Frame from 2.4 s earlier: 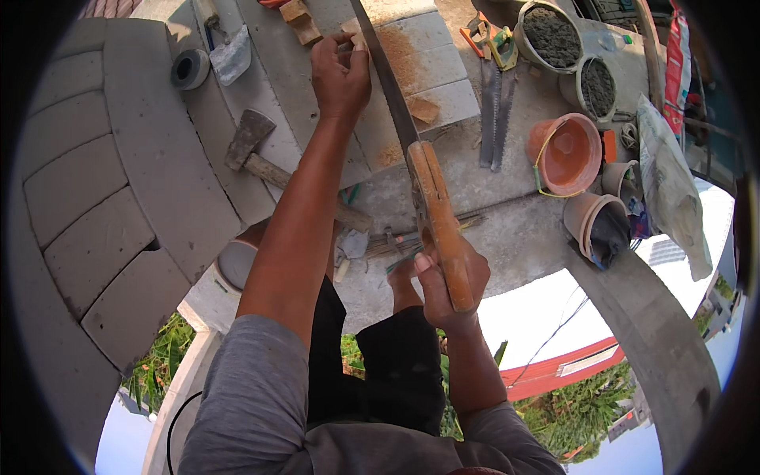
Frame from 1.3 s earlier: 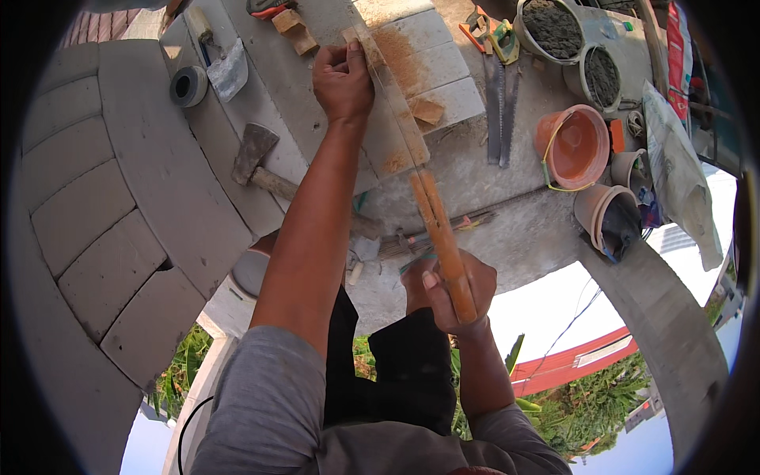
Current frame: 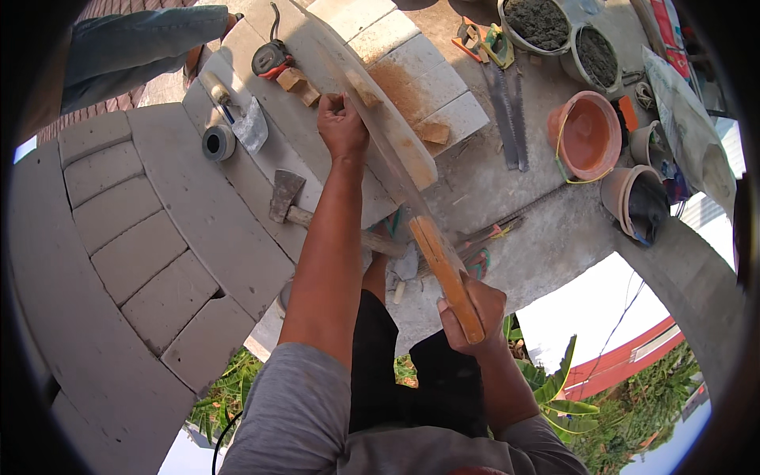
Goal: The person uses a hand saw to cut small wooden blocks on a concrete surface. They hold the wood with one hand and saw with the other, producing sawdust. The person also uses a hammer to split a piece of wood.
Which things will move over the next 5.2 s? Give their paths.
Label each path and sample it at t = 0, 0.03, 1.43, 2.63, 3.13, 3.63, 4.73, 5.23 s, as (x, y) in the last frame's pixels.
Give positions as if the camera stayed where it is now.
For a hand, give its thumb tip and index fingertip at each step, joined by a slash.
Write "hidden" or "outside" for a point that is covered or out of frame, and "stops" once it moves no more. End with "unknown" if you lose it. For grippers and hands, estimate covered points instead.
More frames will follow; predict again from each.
hand saw with wooden handle: (418, 221) (428, 235) (428, 229) (403, 191) (417, 221) (430, 259) (397, 162) (390, 155)
right hand: (446, 298)/(449, 291) (450, 308)/(453, 301) (450, 306)/(457, 303) (428, 276)/(434, 271) (435, 299)/(440, 292) (443, 324)/(447, 314) (418, 247)/(426, 242) (413, 239)/(422, 243)

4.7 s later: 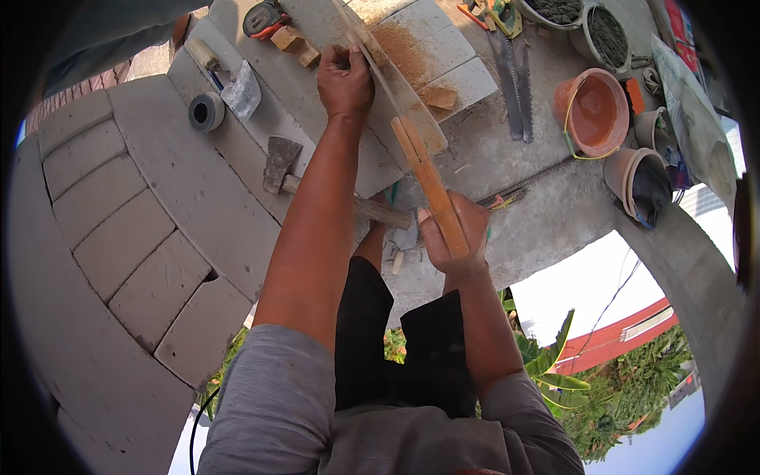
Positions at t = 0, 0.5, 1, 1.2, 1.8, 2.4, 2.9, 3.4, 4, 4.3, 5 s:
hand saw with wooden handle: (401, 125) (393, 117) (407, 157) (426, 190) (384, 115) (434, 219) (442, 232) (424, 191) (379, 102) (417, 175) (419, 192)
right hand: (426, 217)/(434, 212) (420, 208)/(430, 212) (434, 242)/(433, 226) (444, 268)/(446, 255) (416, 218)/(429, 217) (451, 289)/(451, 271) (448, 287)/(463, 290) (438, 262)/(448, 260) (417, 206)/(419, 200) (444, 255)/(447, 253) (442, 270)/(451, 269)

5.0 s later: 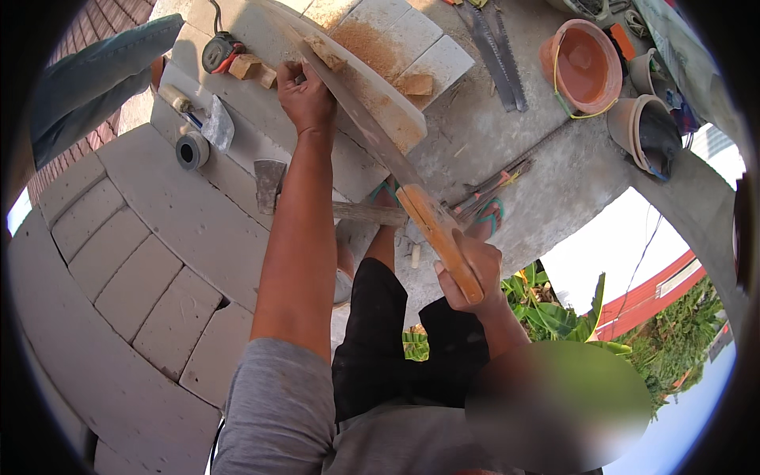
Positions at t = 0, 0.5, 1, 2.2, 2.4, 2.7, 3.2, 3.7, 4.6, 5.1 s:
hand saw with wooden handle: (408, 189) (434, 229) (442, 212) (411, 178) (425, 183) (443, 203) (425, 196) (437, 224) (418, 201) (434, 219)
small notched wooden block: (323, 55) (332, 56) (333, 47) (331, 59) (337, 64) (335, 62) (331, 65) stops
left hand: (311, 56)/(309, 66) (314, 55)/(312, 63) (325, 46)/(326, 61) (322, 60)/(319, 71) (330, 70)/(329, 79) (327, 64)/(327, 73) (319, 70)/(320, 76) stops
right hand: (444, 267)/(453, 265) (458, 289)/(452, 271) (454, 267)/(457, 268) (438, 254)/(442, 251) (448, 255)/(451, 249) (462, 279)/(464, 260) (457, 268)/(459, 263) (461, 286)/(464, 281) (454, 276)/(455, 268) (457, 276)/(459, 269)

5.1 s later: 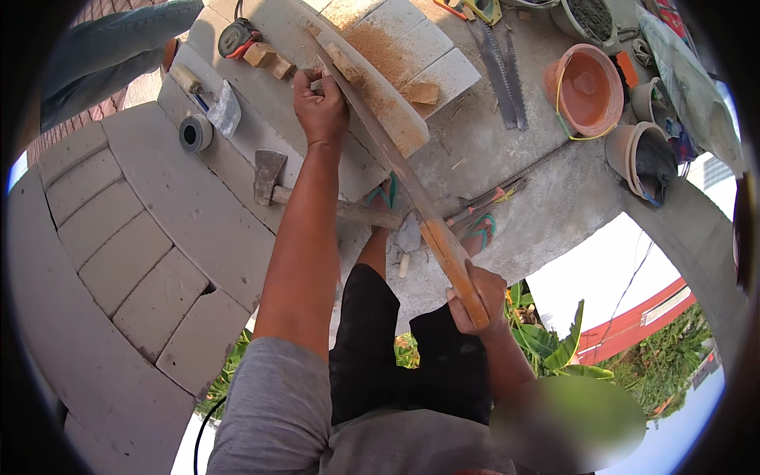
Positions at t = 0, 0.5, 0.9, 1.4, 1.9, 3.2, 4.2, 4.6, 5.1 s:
hand saw with wooden handle: (430, 222) (438, 235) (419, 210) (439, 238) (437, 232) (428, 220) (432, 217) (393, 127) (535, 210)
small notched wooden block: (340, 65) (344, 67) (341, 66) (344, 66) (345, 64) (347, 64) (345, 63) (338, 69) (324, 70)
left hand: (326, 70)/(327, 74) (328, 68)/(327, 72) (327, 71)/(327, 74) (329, 71)/(328, 74) (325, 68)/(324, 73) (326, 72)/(326, 76) (329, 74)/(327, 77) (329, 72)/(329, 76) (355, 72)/(329, 75)
right hand: (448, 281)/(451, 273) (453, 284)/(456, 276) (446, 277)/(444, 266) (454, 295)/(453, 287) (452, 288)/(450, 275) (447, 278)/(459, 278) (454, 283)/(453, 270) (426, 248)/(444, 240) (526, 285)/(529, 287)

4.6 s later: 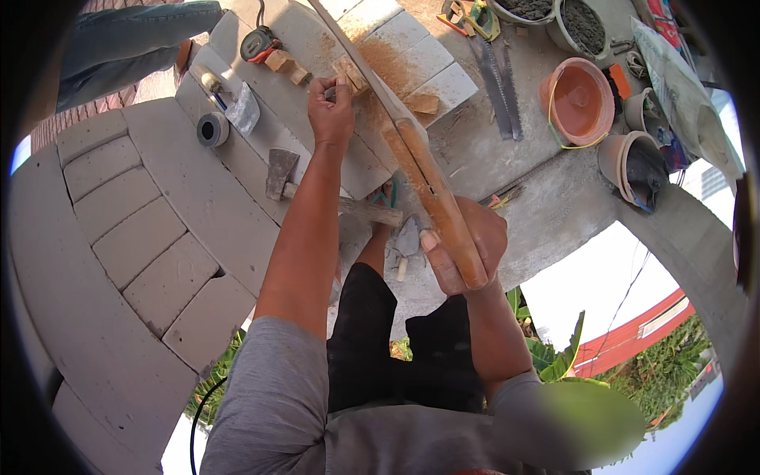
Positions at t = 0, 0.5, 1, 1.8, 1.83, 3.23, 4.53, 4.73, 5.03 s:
hand saw with wooden handle: (398, 128) (524, 210) (511, 206) (522, 210) (522, 211) (409, 158) (429, 209) (389, 154) (388, 158)
small notched wooden block: (349, 78) (347, 77) (260, 161) (269, 162) stops
small notched wooden block: (289, 67) (289, 67) (289, 67) (345, 75) (347, 76) (348, 66) (354, 65) (354, 64) (356, 74)
left hand: (339, 81)/(338, 85) (362, 82)/(339, 84) (269, 160)/(260, 158) (336, 84)/(352, 64) (336, 84)/(354, 63) (348, 65)/(348, 71) (349, 63)/(350, 76) (347, 63)/(347, 75) (344, 70)/(346, 81)
right hand: (424, 232)/(440, 225) (517, 279)/(520, 282) (510, 281)/(511, 273) (515, 284)/(518, 281) (514, 284)/(518, 281) (426, 248)/(436, 254) (438, 284)/(446, 286) (414, 246)/(422, 247) (416, 242)/(427, 245)

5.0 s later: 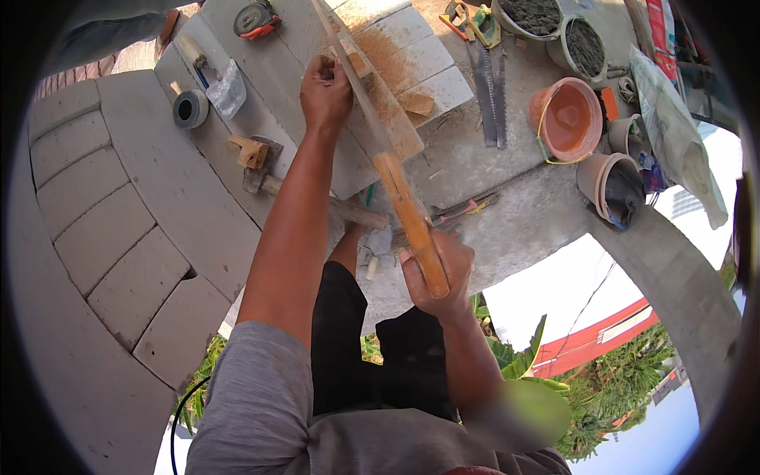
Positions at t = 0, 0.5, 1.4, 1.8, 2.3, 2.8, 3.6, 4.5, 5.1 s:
hand saw with wooden handle: (385, 159) (415, 184) (444, 209) (439, 229) (427, 226) (409, 201) (391, 127) (387, 131) (381, 135)
right hand: (408, 251)/(420, 255) (431, 271)/(439, 270) (449, 279)/(452, 278) (443, 292)/(444, 277) (437, 286)/(440, 280) (424, 264)/(427, 251) (410, 216)/(416, 219) (415, 224)/(422, 226) (415, 238)/(420, 235)

